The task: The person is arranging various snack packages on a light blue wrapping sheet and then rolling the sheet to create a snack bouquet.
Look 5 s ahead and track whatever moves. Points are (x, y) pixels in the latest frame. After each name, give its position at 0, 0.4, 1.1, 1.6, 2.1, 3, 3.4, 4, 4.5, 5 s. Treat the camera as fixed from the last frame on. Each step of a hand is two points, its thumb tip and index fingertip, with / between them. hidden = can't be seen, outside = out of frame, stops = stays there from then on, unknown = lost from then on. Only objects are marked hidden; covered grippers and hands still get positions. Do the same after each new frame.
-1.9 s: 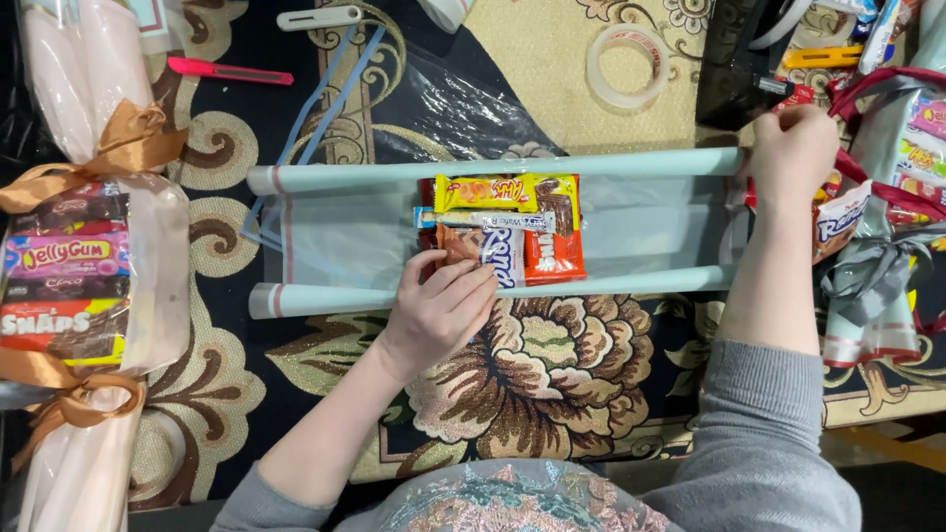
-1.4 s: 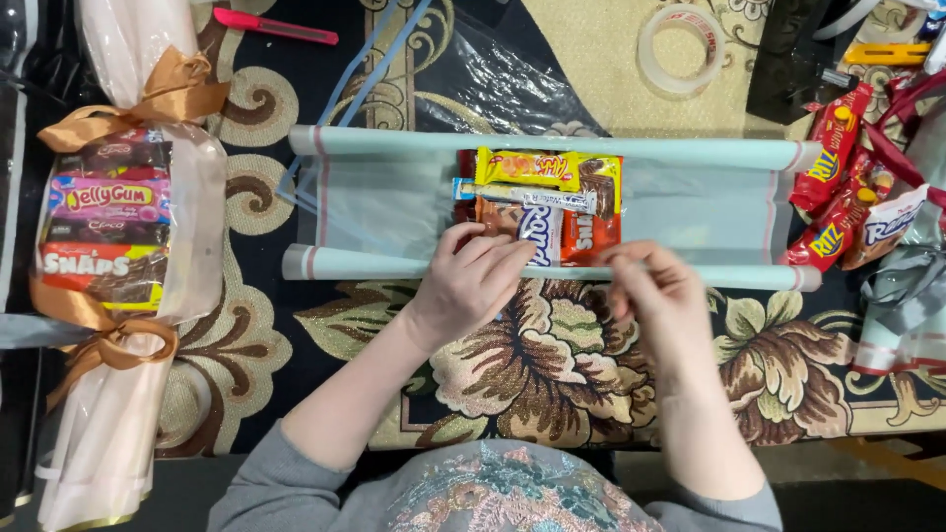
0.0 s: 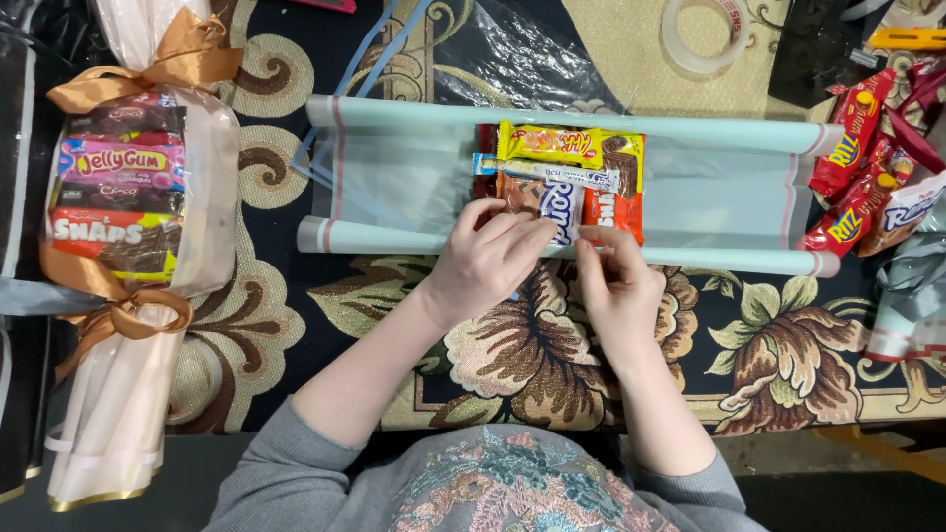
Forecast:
right hand: (581, 245)/(577, 235) (559, 259)/(556, 249) (580, 262)/(570, 257) (565, 256)/(581, 231) (554, 245)/(577, 229) (552, 263)/(576, 246) (560, 259)/(581, 245) (559, 243)/(562, 234) (906, 72)/(909, 56) (881, 37)/(895, 36)

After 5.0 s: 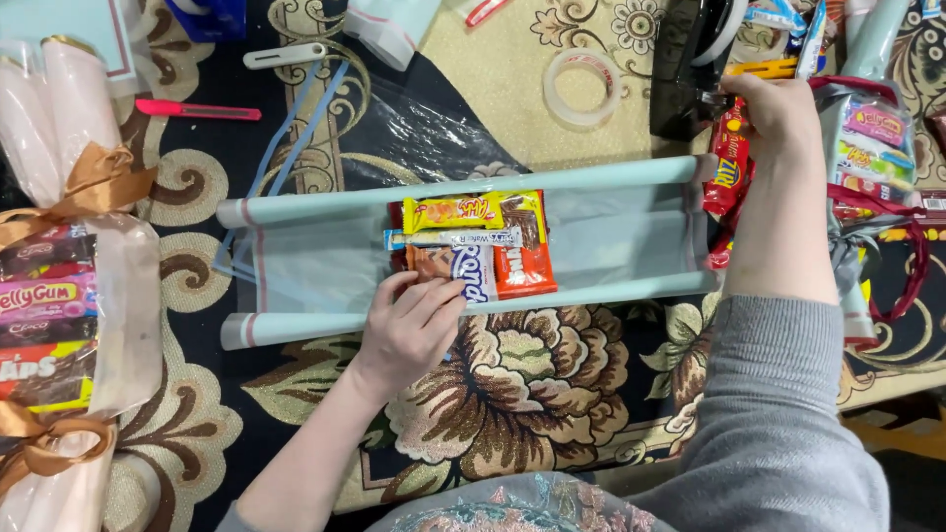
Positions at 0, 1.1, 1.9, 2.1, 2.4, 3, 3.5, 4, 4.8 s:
left hand: (460, 305)/(466, 299) (465, 305)/(470, 299) (404, 315)/(415, 308) (401, 315)/(414, 304) (404, 318)/(414, 301) (402, 317)/(417, 308) (399, 315)/(414, 306) (410, 314)/(416, 299) (509, 297)/(520, 287)
right hand: (724, 82)/(737, 78) (768, 141)/(773, 144) (456, 338)/(445, 320) (440, 343)/(429, 319) (443, 339)/(432, 310) (444, 339)/(433, 314) (424, 316)/(420, 311) (486, 313)/(493, 284) (539, 301)/(545, 269)

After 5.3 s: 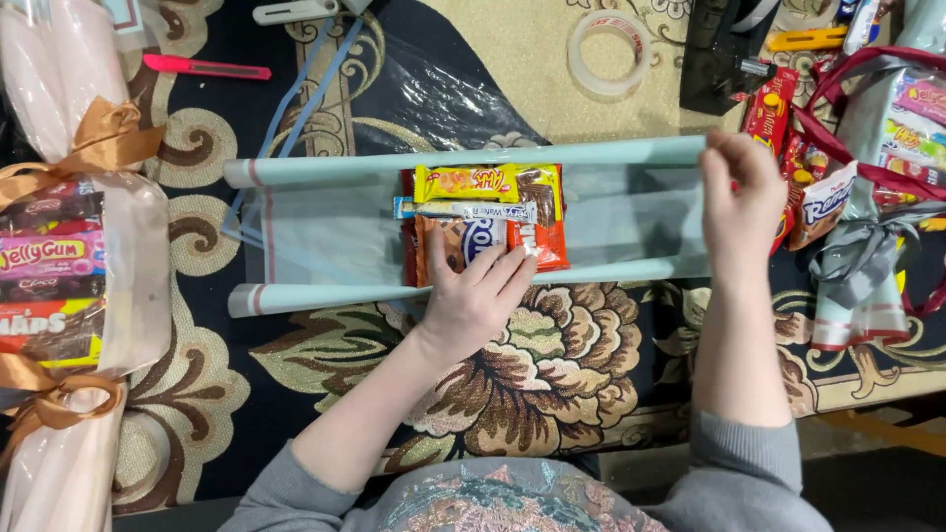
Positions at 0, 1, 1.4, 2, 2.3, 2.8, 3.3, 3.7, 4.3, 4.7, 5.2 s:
left hand: (523, 270)/(533, 263) (521, 270)/(531, 265) (520, 272)/(532, 265) (519, 269)/(532, 261) (519, 272)/(534, 261) (522, 272)/(541, 261) (523, 274)/(540, 262) (519, 273)/(533, 261) (481, 253)/(491, 240) (411, 206)/(408, 193) (414, 220)/(401, 208)
right hand: (712, 154)/(709, 142) (769, 85)/(768, 98) (746, 97)/(745, 97) (665, 204)/(663, 202) (568, 289)/(576, 249) (562, 285)/(570, 250) (562, 282)/(568, 251) (553, 287)/(556, 271) (554, 272)/(559, 249) (530, 220)/(526, 212) (524, 220)/(520, 207)

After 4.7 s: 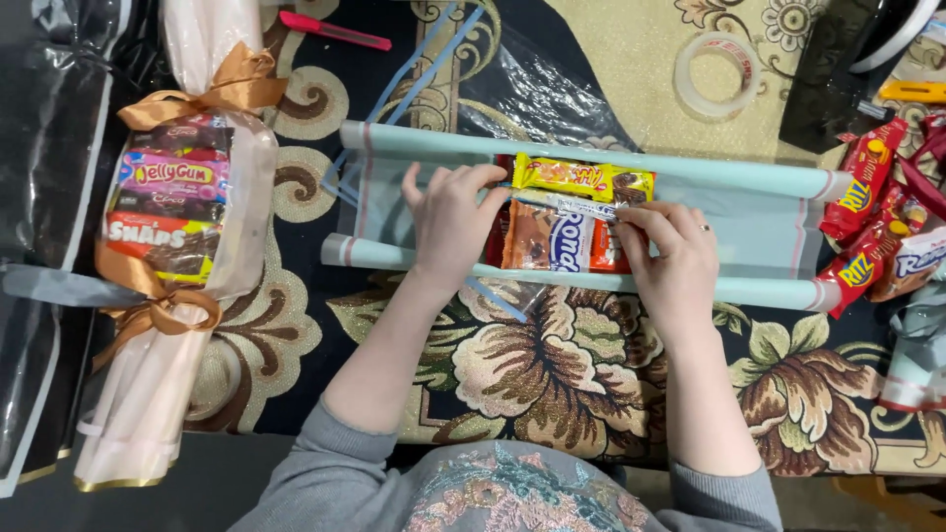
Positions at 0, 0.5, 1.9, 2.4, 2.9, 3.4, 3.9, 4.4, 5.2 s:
left hand: (506, 190)/(505, 177) (504, 205)/(494, 191) (507, 203)/(508, 203) (507, 231)/(510, 199) (509, 236)/(517, 185) (511, 235)/(518, 187) (521, 237)/(520, 177) (524, 237)/(525, 168) (522, 239)/(534, 173)
right hand: (622, 222)/(621, 213) (617, 221)/(618, 207) (602, 230)/(594, 216) (579, 255)/(576, 224) (576, 260)/(587, 205) (569, 264)/(580, 201) (648, 225)/(650, 196) (631, 228)/(635, 205) (611, 210)/(618, 182)

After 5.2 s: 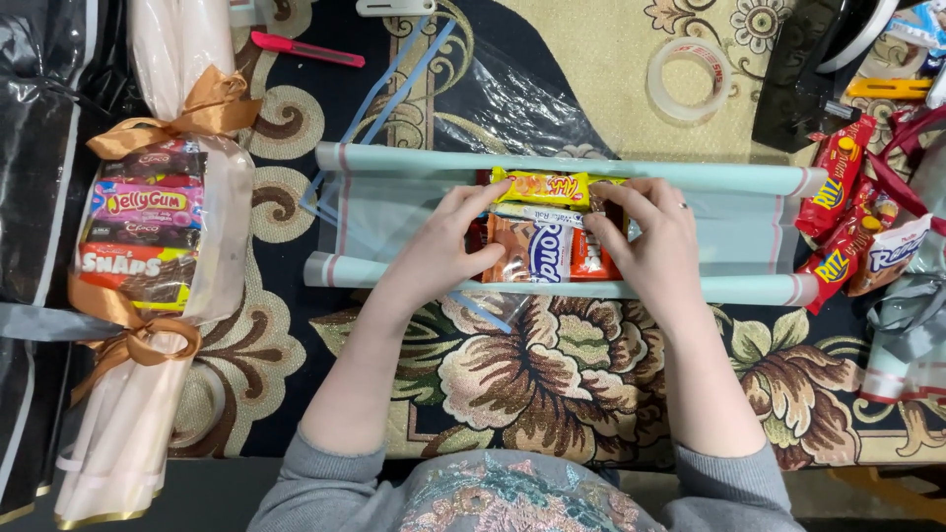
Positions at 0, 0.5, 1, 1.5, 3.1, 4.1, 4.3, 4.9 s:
clear cellophane sheet with blue border: (480, 117) (480, 117) (480, 117) (480, 117) (733, 106) (617, 178) (609, 184) (564, 221)
thin white and blue wafer roll packet: (540, 214) (533, 214) (531, 215) (546, 236) stops
yellow snack bar packet: (541, 188) (541, 188) (538, 188) (530, 190) (549, 209) stops
left hand: (502, 253)/(511, 186) (494, 226)/(501, 190) (494, 230)/(494, 181) (489, 232)/(503, 175) (561, 326)/(561, 215) (421, 250)/(411, 241) (381, 257)/(370, 255) (342, 285)/(328, 268)
right hand: (590, 219)/(596, 191) (588, 209)/(572, 183) (591, 209)/(568, 186) (570, 195)/(553, 164) (871, 259)/(892, 284) (702, 308)/(712, 310) (762, 319)/(776, 320) (743, 336)/(844, 344)

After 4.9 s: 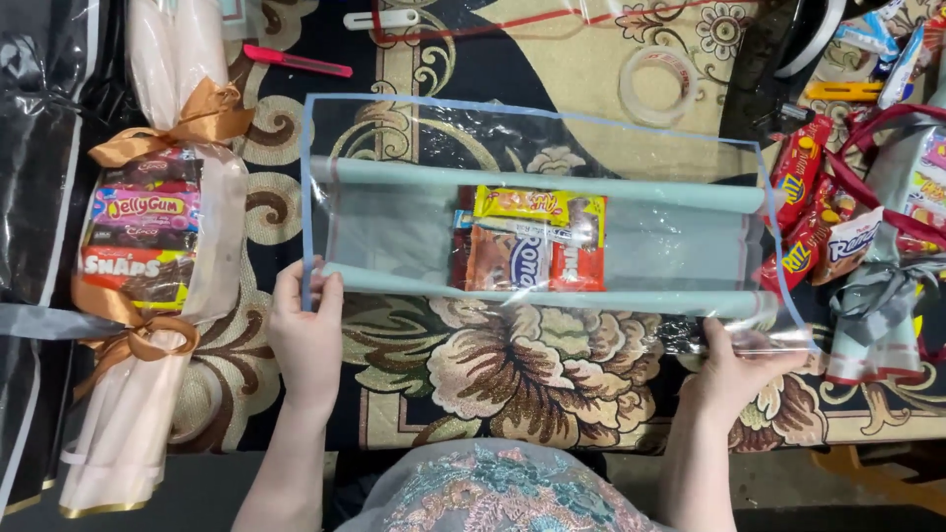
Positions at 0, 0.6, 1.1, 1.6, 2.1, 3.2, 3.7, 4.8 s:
light blue wrapping sheet with attached snack packs: (532, 238) (532, 238) (533, 239) (531, 256) (532, 201) (606, 164) stops
clear cellophane sheet with blue border: (540, 214) (542, 217) (537, 233) (533, 250) (523, 200) (608, 177) stops
thin white and blue wafer roll packet: (520, 228) (520, 228) (520, 228) (517, 238) (548, 178) (642, 133) stops
yellow snack bar packet: (522, 204) (522, 204) (522, 204) (527, 220) (583, 163) (673, 146) stops
left hand: (331, 278)/(317, 263) (511, 315)/(533, 192) (520, 333)/(528, 295) (481, 316)/(504, 301) (466, 240)/(465, 231) (525, 128)/(569, 130) (525, 119)/(569, 137) (527, 125)/(531, 123)
right hand: (711, 320)/(802, 324) (554, 246)/(562, 165) (544, 167)/(534, 176) (556, 187)/(540, 189) (613, 161)/(597, 137) (645, 97)/(611, 84) (653, 170)/(635, 156) (676, 175)/(672, 155)

